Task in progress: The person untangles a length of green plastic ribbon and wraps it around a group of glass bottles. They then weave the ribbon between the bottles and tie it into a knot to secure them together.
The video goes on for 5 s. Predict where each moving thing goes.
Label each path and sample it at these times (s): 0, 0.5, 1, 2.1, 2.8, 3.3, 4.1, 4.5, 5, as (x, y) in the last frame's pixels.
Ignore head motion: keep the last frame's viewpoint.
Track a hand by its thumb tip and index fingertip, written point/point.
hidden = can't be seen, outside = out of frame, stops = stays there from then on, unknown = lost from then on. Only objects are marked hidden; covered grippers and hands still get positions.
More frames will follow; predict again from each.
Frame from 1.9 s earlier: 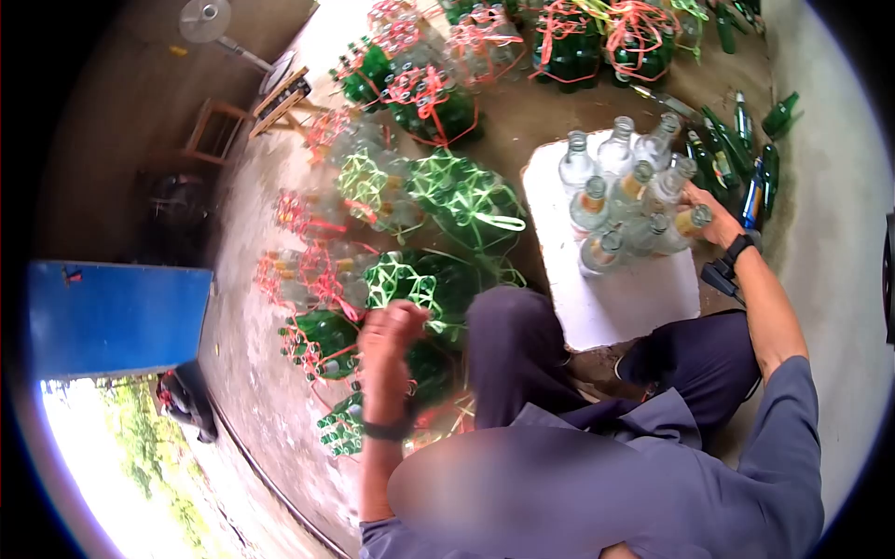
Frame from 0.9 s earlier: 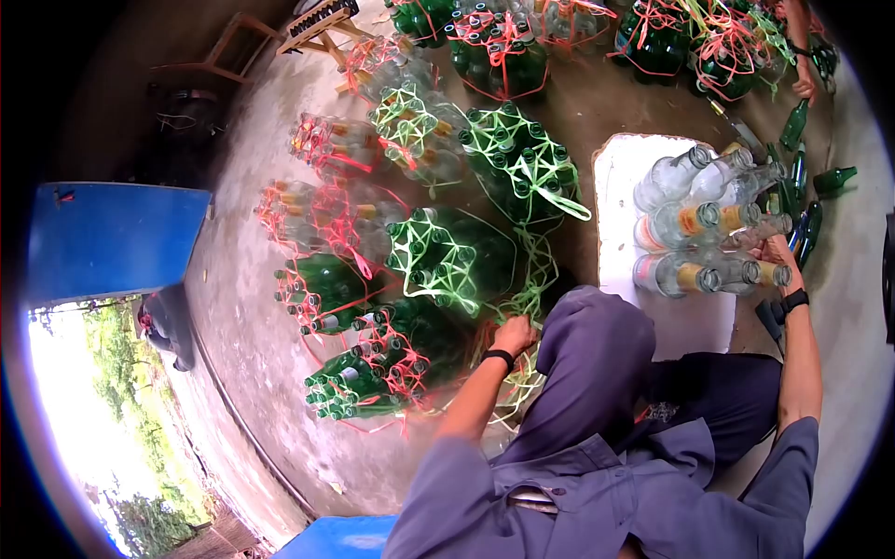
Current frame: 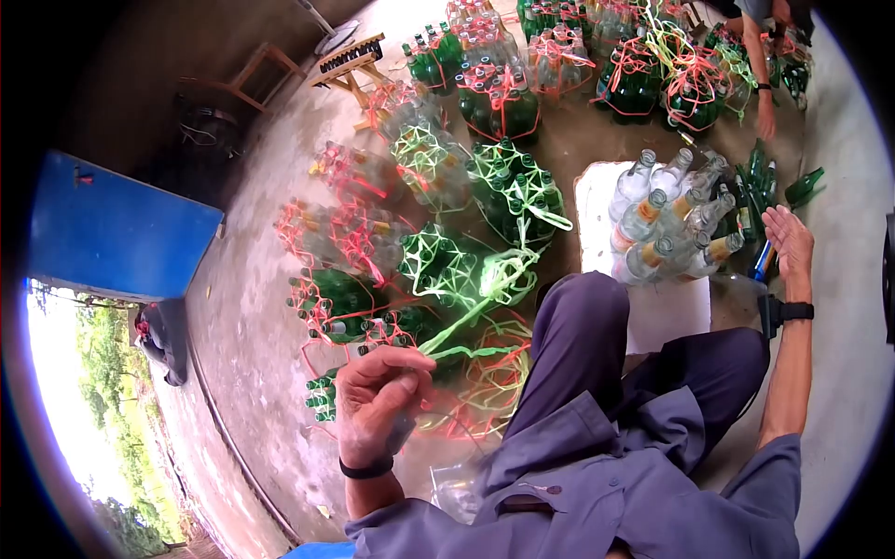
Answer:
green plastic ribbon: (492, 291) (490, 325) (493, 370) (519, 386) (502, 412) (543, 351) (603, 257) (579, 304) (570, 315)
left hand: (409, 378)/(426, 358) (428, 399)/(445, 381) (433, 425)/(446, 409) (533, 324)/(535, 324) (480, 432)/(486, 415) (446, 361)/(456, 363) (389, 349)/(398, 350) (499, 352)/(474, 287) (531, 294)/(546, 283)
right hand: (785, 206)/(775, 203) (536, 342)/(520, 274) (520, 358)/(521, 356) (496, 434)/(505, 428) (493, 468)/(494, 470) (584, 320)/(567, 328) (662, 230)/(662, 220) (593, 306)/(629, 292) (620, 342)/(607, 318)

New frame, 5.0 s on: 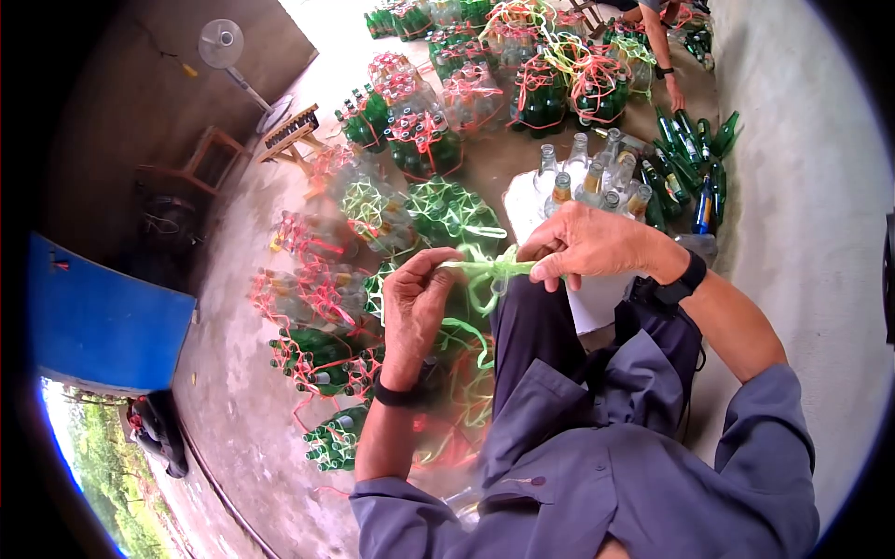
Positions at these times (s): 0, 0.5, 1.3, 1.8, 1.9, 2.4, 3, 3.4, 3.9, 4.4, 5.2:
green plastic ribbon: (489, 270) (499, 262) (508, 275) (525, 275) (526, 275) (534, 271) (521, 271) (513, 273) (506, 277) (516, 295) (520, 306)
left hand: (454, 260)/(464, 251) (494, 274)/(473, 224) (495, 282)/(505, 263) (500, 290)/(507, 273) (502, 292)/(507, 276) (510, 301)/(506, 295) (504, 294)/(499, 308) (529, 293)/(543, 296) (485, 280)/(506, 289) (483, 289)/(508, 294) (503, 304)/(520, 318)
right hand: (535, 278)/(525, 269) (534, 257)/(535, 268) (533, 272)/(520, 263) (557, 265)/(558, 263) (559, 259)/(560, 254) (560, 242)/(561, 231) (544, 238)/(547, 240) (532, 262)/(531, 258) (539, 279)/(545, 275) (540, 273)/(543, 273) (549, 306)/(539, 279)

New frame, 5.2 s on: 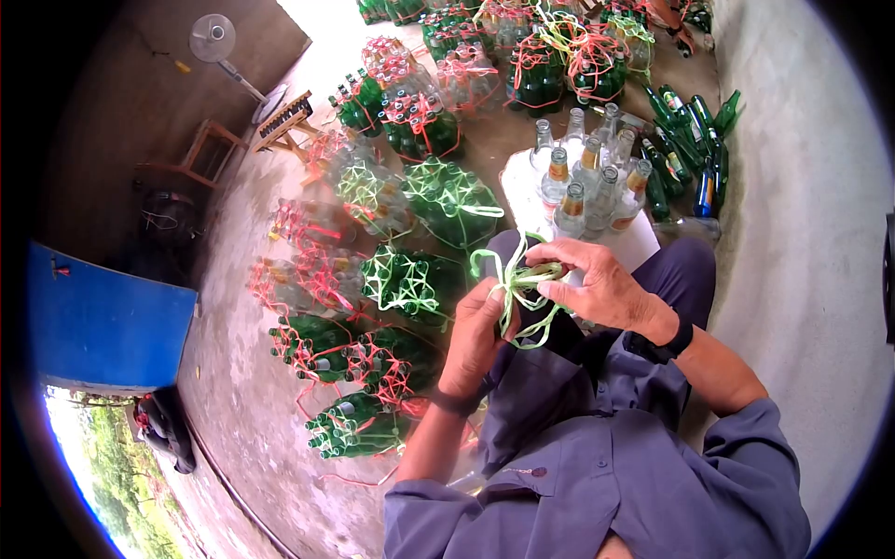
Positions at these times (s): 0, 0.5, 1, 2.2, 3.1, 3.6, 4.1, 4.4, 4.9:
green plastic ribbon: (515, 284) (518, 290) (532, 289) (537, 294) (540, 299) (537, 300) (538, 307) stops
left hand: (497, 281)/(515, 296) (491, 278)/(515, 290) (520, 288)/(535, 283) (540, 309)/(539, 305) (532, 308)/(538, 306) (528, 299)/(529, 297) (522, 295)/(531, 300) (528, 299)/(535, 304) (523, 299)/(531, 308)
right hand: (545, 283)/(533, 255) (551, 291)/(542, 280) (541, 316)/(543, 300) (547, 307)/(548, 295) (550, 299)/(541, 299) (544, 310)/(540, 306) (552, 301)/(545, 296) (539, 310)/(544, 313) (570, 279)/(574, 276)

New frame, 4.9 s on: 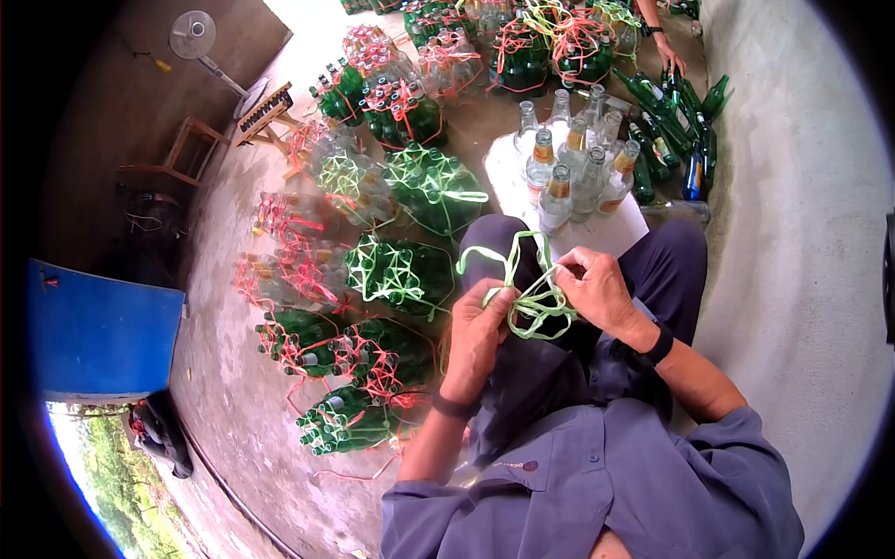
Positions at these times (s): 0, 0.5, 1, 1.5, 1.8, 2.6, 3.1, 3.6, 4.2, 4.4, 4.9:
green plastic ribbon: (529, 293) (532, 290) (535, 290) (543, 280) (548, 276) (521, 291) (530, 285) (533, 285) (533, 291) (529, 292) (541, 289)
right hand: (558, 263)/(562, 260) (581, 247)/(579, 253) (600, 247)/(590, 234) (639, 213)/(634, 204) (664, 205)/(658, 198) (536, 300)/(532, 283) (553, 267)/(552, 256) (550, 291)/(554, 284) (554, 277)/(548, 281) (556, 283)/(551, 287) (607, 290)/(589, 293)

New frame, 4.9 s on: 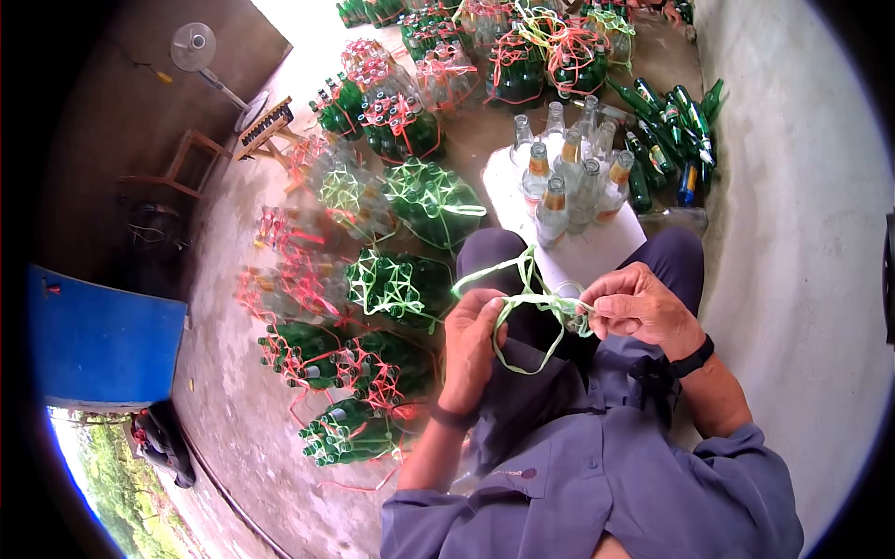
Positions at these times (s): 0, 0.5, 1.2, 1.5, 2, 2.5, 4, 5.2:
green plastic ribbon: (536, 302) (544, 337) (531, 314) (533, 311) (532, 293) (541, 272) (573, 143) (474, 206)
left hand: (499, 295)/(505, 297) (496, 297)/(507, 298) (453, 301)/(462, 299) (438, 295)/(447, 294) (367, 317)/(374, 313) (406, 347)/(408, 344) (527, 202)/(533, 207) (422, 179)/(442, 193)
right hand: (600, 302)/(583, 305) (553, 416)/(533, 400) (569, 339)/(568, 333) (583, 363)/(585, 347) (619, 272)/(611, 275) (651, 217)/(624, 201) (626, 71)/(604, 64) (479, 278)/(477, 275)

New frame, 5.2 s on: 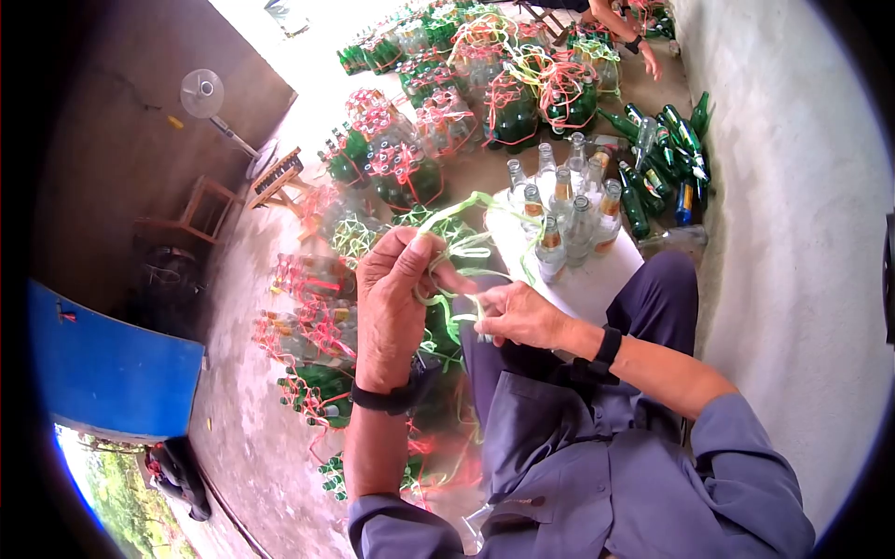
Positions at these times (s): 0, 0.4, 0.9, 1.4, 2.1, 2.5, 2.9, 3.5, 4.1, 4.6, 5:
green plastic ribbon: (468, 252) (460, 280) (525, 232) (581, 233) (612, 161) (572, 199) (531, 252) (561, 267) (595, 243) (532, 285) (530, 271)
left hand: (419, 233)/(437, 244) (355, 268)/(373, 269) (353, 341)/(357, 335) (385, 315)/(378, 296) (541, 225)/(538, 242) (422, 276)/(420, 292) (426, 270)/(431, 281) (520, 290)/(515, 274) (460, 279)/(456, 291) (522, 289)/(517, 294) (451, 305)/(446, 309)
right hand: (480, 316)/(479, 313) (559, 286)/(556, 293) (720, 120)/(708, 115) (701, 138)/(691, 150) (708, 95)/(695, 102) (733, 125)/(728, 122) (667, 152)/(662, 148) (582, 240)/(580, 227) (758, 138)/(764, 144) (521, 308)/(511, 265) (601, 241)/(606, 250)

